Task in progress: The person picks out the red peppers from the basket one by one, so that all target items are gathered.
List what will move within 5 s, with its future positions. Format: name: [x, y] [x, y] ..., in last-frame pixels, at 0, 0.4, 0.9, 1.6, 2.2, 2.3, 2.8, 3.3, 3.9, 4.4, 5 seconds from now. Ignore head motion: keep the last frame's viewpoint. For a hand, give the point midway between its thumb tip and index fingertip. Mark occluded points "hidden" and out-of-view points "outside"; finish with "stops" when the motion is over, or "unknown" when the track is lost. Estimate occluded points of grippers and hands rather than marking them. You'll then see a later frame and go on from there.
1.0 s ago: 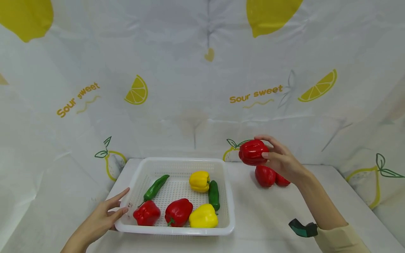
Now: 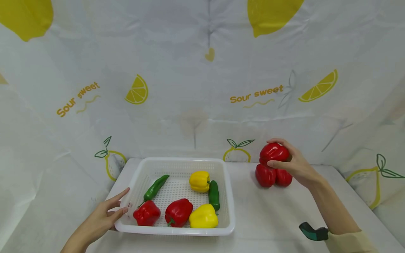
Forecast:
red bell pepper: [274, 155] [285, 155] [299, 158] [306, 170] [303, 175] [303, 175] [303, 175] [300, 173] stops
right hand: [273, 155] [286, 156] [302, 158] [309, 168] [304, 174] [304, 175] [306, 173] [305, 171] [307, 162] [285, 156] [259, 155]

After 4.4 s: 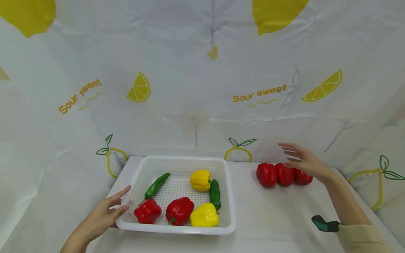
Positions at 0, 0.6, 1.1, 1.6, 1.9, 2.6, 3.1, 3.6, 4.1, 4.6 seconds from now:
right hand: [287, 156] [261, 155] [235, 161] [204, 172] [189, 181] [179, 203] [181, 212] stops

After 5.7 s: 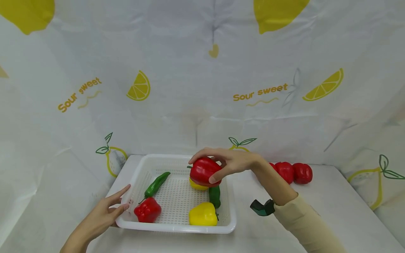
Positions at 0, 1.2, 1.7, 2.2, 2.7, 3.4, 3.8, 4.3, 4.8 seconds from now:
red bell pepper: [206, 172] [250, 160] [266, 175] [272, 191] [273, 197] stops
right hand: [205, 173] [253, 161] [270, 178] [276, 192] [276, 198] [278, 196] [280, 194] [279, 185] [262, 178]

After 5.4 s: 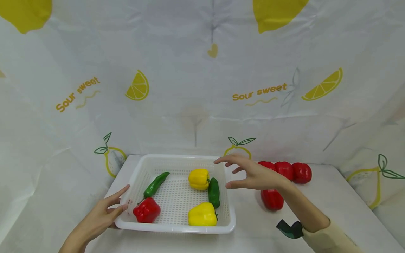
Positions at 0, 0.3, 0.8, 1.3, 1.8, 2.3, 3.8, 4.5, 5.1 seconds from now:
red bell pepper: [147, 210] [147, 210] [147, 210] [147, 210] [147, 210] [146, 211] [162, 188] [182, 170] [210, 162]
right hand: [226, 176] [209, 175] [182, 175] [162, 186] [153, 198] [151, 209] [167, 188] [189, 170] [216, 164]

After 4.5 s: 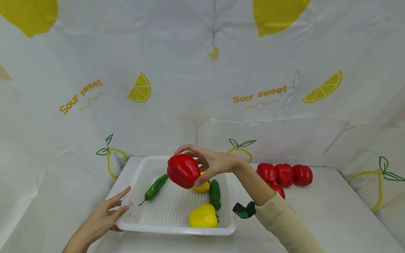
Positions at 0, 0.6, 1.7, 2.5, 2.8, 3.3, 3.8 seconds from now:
red bell pepper: [184, 171] [211, 163] [262, 159] [293, 178] [301, 183] [298, 193] [296, 197]
right hand: [190, 171] [217, 165] [269, 159] [300, 179] [306, 184] [303, 192] [300, 196]

